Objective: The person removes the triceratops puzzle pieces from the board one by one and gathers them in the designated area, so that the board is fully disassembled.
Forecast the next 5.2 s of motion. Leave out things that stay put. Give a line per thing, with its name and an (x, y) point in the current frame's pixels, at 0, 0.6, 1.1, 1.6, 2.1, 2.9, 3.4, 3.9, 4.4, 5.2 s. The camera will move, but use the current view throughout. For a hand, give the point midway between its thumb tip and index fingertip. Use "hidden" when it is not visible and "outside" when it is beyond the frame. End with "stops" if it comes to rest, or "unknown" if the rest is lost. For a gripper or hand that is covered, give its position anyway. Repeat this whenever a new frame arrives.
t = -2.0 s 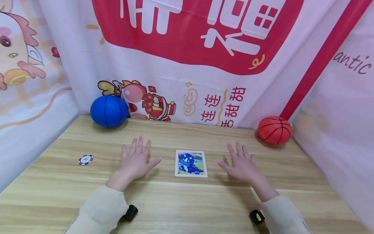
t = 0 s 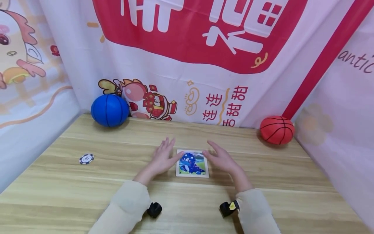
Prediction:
left hand: (176, 144) (182, 155) (185, 162) unknown
right hand: (202, 145) (199, 154) stops

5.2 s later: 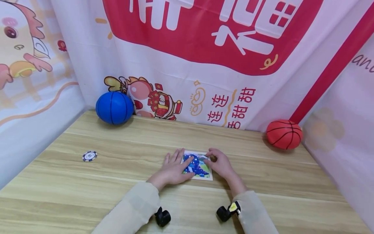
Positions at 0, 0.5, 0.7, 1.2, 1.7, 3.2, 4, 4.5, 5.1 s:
puzzle piece with sky and hills: (203, 157) (203, 157) (203, 157) (204, 156) (204, 156) (250, 154) (261, 161) stops
right hand: (202, 158) (202, 157) (203, 157) (204, 155) (203, 156) (247, 152) (260, 159) (260, 160) (260, 156)

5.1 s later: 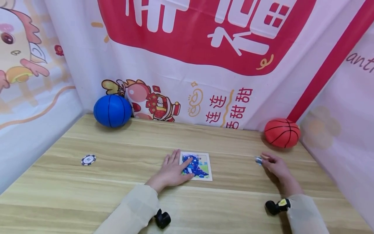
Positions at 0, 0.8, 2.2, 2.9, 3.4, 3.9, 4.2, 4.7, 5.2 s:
right hand: (259, 155) (220, 142) (198, 159) (197, 158) (197, 157) stops

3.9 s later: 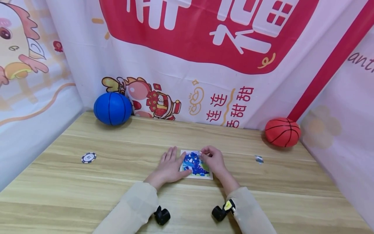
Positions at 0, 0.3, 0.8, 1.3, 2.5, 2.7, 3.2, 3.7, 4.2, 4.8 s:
puzzle piece with dark blue frill: (195, 157) (195, 157) (195, 156) (196, 155) (250, 152) (251, 154) (247, 157) stops
right hand: (198, 153) (197, 152) (195, 155) (196, 154) (250, 152) (251, 154) (246, 157) (246, 156) (246, 155) (236, 146)

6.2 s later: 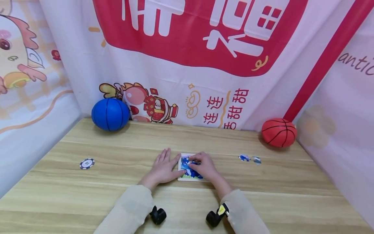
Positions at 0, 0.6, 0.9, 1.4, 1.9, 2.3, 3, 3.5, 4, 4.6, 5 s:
puzzle piece with blue horn and pale corner: (185, 159) (185, 159) (185, 159) (184, 159) (185, 158) (187, 155) (219, 148) (233, 150) (233, 155) stops
right hand: (186, 161) (185, 161) (185, 160) (185, 158) (185, 156) (187, 154) (218, 147) (232, 149) (233, 154) stops

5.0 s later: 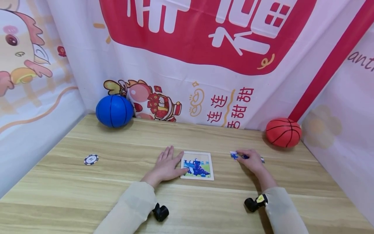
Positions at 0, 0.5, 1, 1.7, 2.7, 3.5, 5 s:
right hand: (234, 154) (234, 150) (222, 150) (205, 163) stops

